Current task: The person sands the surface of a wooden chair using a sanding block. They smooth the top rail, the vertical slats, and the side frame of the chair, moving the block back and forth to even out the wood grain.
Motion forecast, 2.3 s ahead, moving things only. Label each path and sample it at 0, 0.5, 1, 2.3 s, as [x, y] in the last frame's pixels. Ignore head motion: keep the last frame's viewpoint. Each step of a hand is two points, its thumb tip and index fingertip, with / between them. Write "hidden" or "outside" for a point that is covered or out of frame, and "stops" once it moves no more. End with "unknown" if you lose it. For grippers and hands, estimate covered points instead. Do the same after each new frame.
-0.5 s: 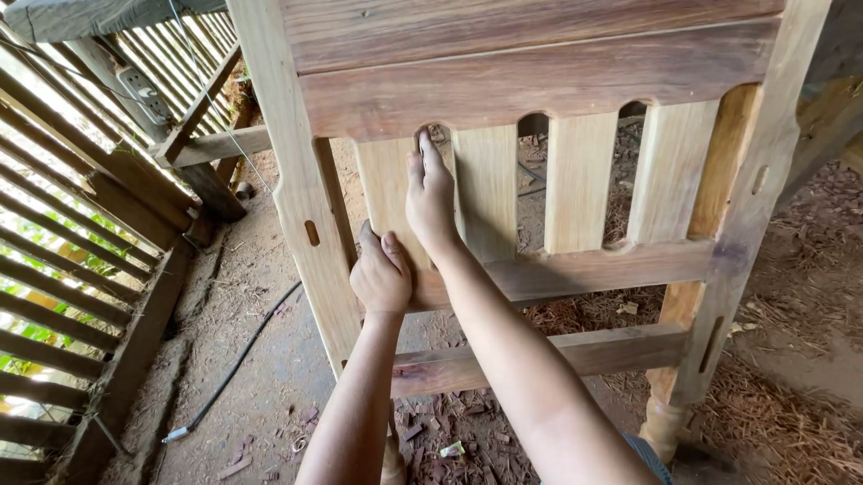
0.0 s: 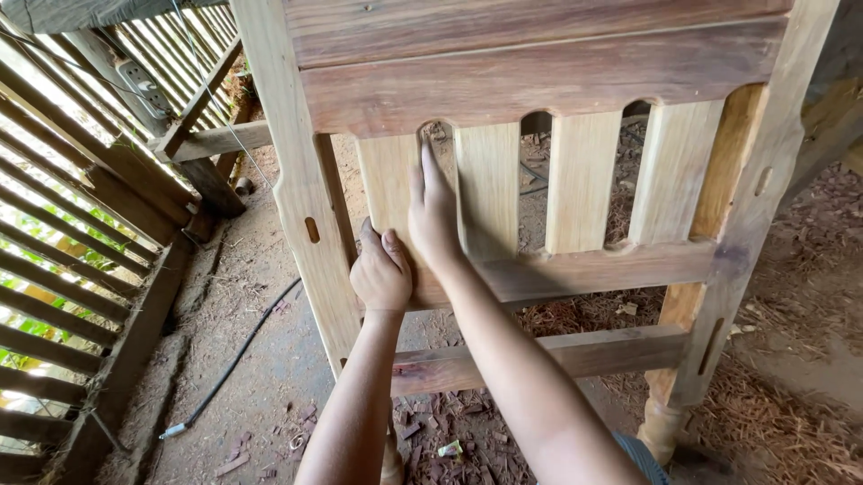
left hand: [387, 233]/[364, 220] [387, 230]/[365, 216] [388, 232]/[363, 218] [429, 201]/[432, 165]
right hand: [410, 171]/[423, 142] [412, 178]/[424, 144] [412, 182]/[426, 146] [503, 365]/[497, 340]

